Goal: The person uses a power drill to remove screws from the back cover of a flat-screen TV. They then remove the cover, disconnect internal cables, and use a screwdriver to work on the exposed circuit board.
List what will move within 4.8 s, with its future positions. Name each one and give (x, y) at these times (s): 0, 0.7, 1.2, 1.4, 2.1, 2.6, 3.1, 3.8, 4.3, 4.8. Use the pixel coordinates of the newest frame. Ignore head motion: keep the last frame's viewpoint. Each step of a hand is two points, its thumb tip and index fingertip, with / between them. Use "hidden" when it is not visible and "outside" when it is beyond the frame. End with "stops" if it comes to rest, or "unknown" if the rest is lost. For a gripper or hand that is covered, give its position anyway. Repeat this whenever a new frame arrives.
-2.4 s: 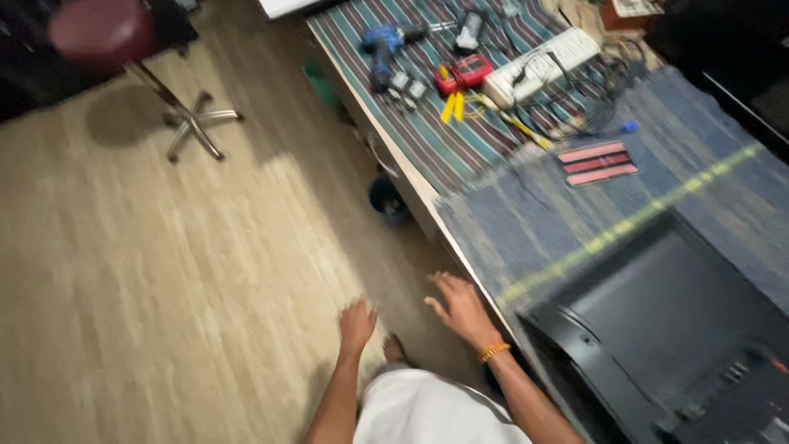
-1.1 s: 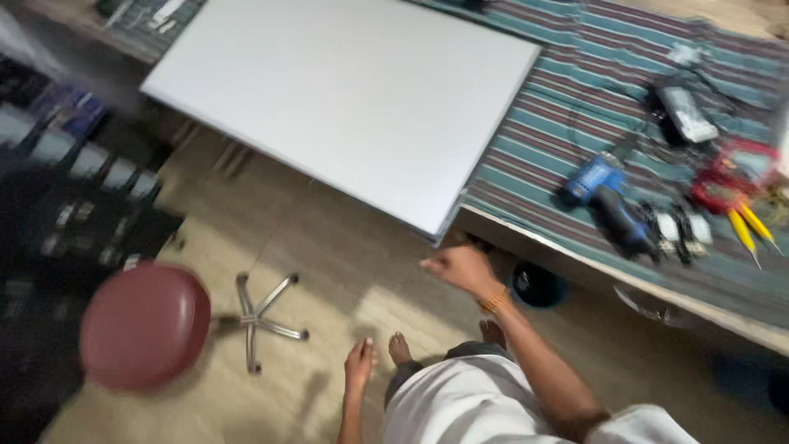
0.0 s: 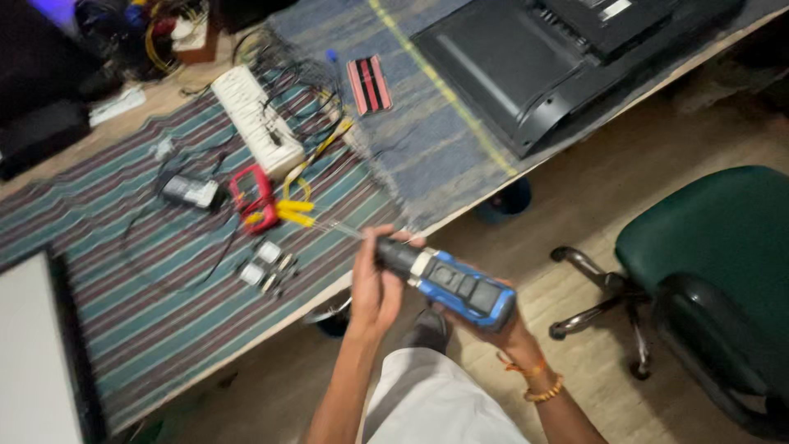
blue and black cordless drill: (456, 285) (628, 103) (605, 78) (587, 82) (579, 96) (581, 88) (659, 28) (612, 49) (599, 48) outside
left hand: (364, 234)/(389, 230) (527, 124)/(548, 146) (534, 164)/(504, 151) (531, 160)/(506, 152) (532, 165)/(510, 153) (506, 175)/(508, 173) (502, 135)/(513, 133) (494, 148)/(509, 147) (501, 142)/(516, 141) (514, 123)/(533, 123)
right hand: (435, 312)/(437, 279) (608, 151)/(609, 114) (629, 103)/(611, 88) (606, 102)/(601, 86) (609, 115)/(574, 99) (603, 114)/(587, 95) (671, 72)/(661, 58) (635, 81)/(628, 62) (621, 76)/(611, 62) (679, 44)/(664, 30)

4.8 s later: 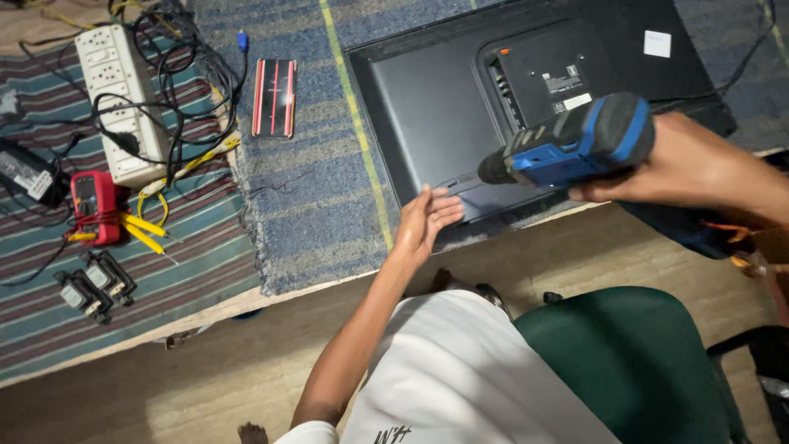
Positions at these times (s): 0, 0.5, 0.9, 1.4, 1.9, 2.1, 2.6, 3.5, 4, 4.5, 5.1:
blue and black cordless drill: (577, 146) (643, 101) (653, 108) (613, 103) (605, 109) (609, 112) (660, 75) outside outside outside outside
left hand: (424, 189)/(445, 195) (437, 165)/(442, 158) (432, 164)/(439, 157) (442, 162)/(458, 158) (462, 153)/(478, 153) (467, 150)/(484, 151) (483, 146)/(495, 143) (473, 131)/(483, 126) (473, 129)/(485, 124) (460, 134)/(473, 130) (480, 91)/(496, 86)
right hand: (581, 203)/(579, 173) (640, 155)/(648, 115) (664, 147)/(662, 113) (634, 137)/(631, 108) (633, 135)/(629, 110) (637, 136)/(642, 113) (686, 116)/(636, 66) (609, 34)/(603, 12) (581, 22)/(564, 10) (573, 14)/outside outside

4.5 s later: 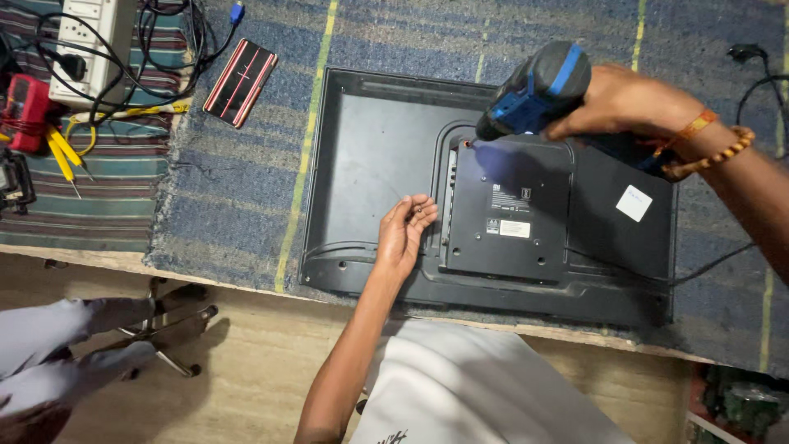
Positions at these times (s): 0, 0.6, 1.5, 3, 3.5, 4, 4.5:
blue and black cordless drill: (536, 94) (606, 92) (715, 261) (666, 308) outside (750, 338) (723, 306)
left hand: (407, 198)/(423, 200) (447, 166)/(467, 168) (498, 184)/(503, 197) (500, 252)/(514, 254) (559, 239)/(575, 253) (612, 310)/(629, 311) (608, 314)/(627, 310)
right hand: (554, 140)/(553, 114) (615, 159)/(609, 114) (683, 314)/(700, 272) (655, 359)/(663, 333) (770, 375)/outside (750, 383)/(759, 354) (753, 352)/(754, 320)

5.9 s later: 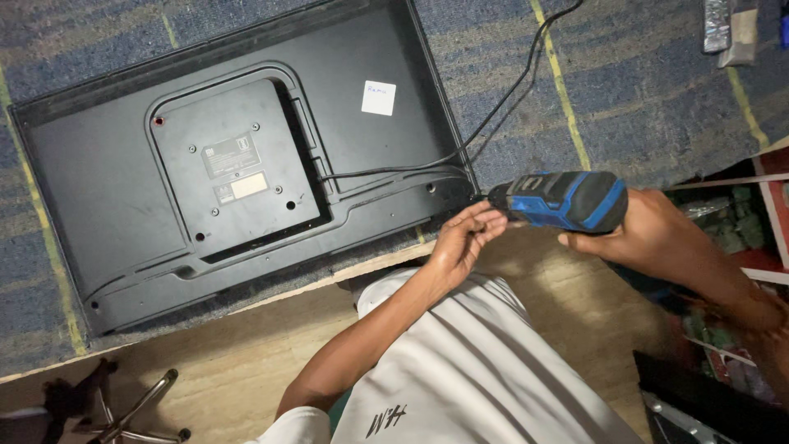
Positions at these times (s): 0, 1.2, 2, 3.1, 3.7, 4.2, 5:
blue and black cordless drill: (562, 202) (637, 185) (524, 132) (504, 125) stops
black plastic TV back cover: (232, 168) (232, 168) (232, 168) (232, 168) (232, 168) (233, 159) (86, 87)
left hand: (481, 223)/(491, 203) (457, 183)/(490, 193) (364, 154)/(370, 138) (202, 181)/(223, 170) (222, 194)/(189, 187) (223, 190)/(203, 182) (110, 164)/(100, 130)
right hand: (560, 249)/(586, 226) (624, 238)/(616, 177) (538, 154)/(529, 99) outside (359, 73)/(362, 67) (308, 92)/(325, 58) outside

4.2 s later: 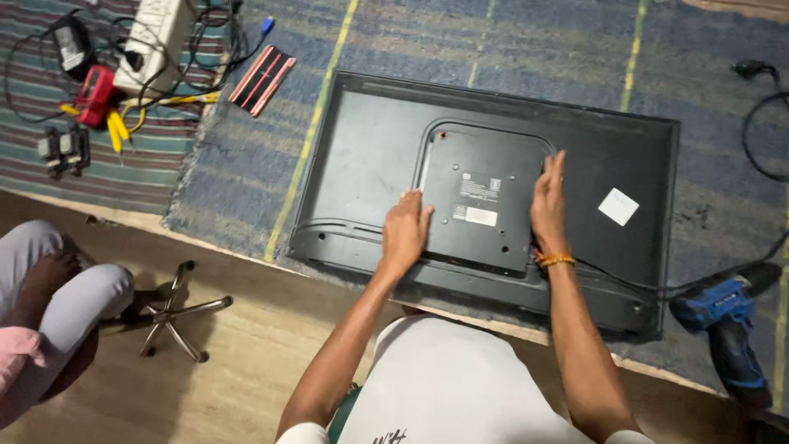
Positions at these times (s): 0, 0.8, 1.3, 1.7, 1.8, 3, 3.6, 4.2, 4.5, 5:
blue and black cordless drill: (718, 308) (718, 308) (718, 308) (718, 308) (718, 308) (718, 308) (718, 308) (708, 307) (710, 305) outside
black plastic TV back cover: (481, 199) (532, 139) (709, 101) (689, 102) (685, 102) (672, 79) stops
left hand: (430, 207)/(416, 192) (421, 163)/(428, 138) (397, 216)/(396, 210) (403, 224)/(401, 215) (403, 226)/(403, 214) (408, 233)/(407, 224) (519, 248)/(534, 249) (505, 262)/(509, 261) (507, 243)/(506, 263) (487, 229)/(494, 229)
right hand: (545, 174)/(564, 153) (648, 132)/(638, 125) (710, 133)/(739, 120) (661, 122)/(669, 107) (660, 121)/(663, 103) (674, 211)/(682, 206) (533, 257)/(534, 246) (694, 330)/(761, 311) (690, 327)/(753, 299) (763, 364)/(733, 351)

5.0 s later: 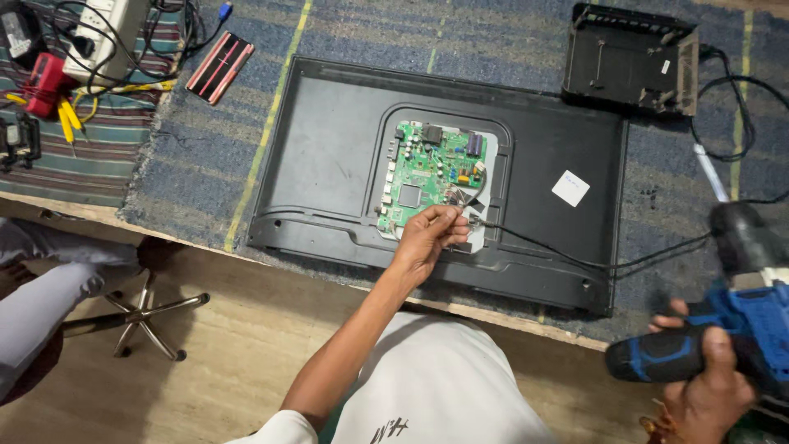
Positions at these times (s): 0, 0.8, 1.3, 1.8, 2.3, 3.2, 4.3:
blue and black cordless drill: (755, 314) (555, 282) (575, 308) (540, 274) (490, 248) (500, 253) (473, 118)
left hand: (450, 211)/(458, 212) (393, 179)/(396, 183) (394, 151)/(392, 160) (370, 140)/(379, 152) (379, 153)/(388, 163) (387, 161)/(401, 171) (404, 155)/(404, 145)
right hand: (709, 333)/(684, 323) (537, 301)/(543, 275) (548, 321)/(561, 298) (522, 291)/(530, 267) (489, 277)/(501, 254) (490, 283)/(500, 270) (483, 163)/(494, 152)

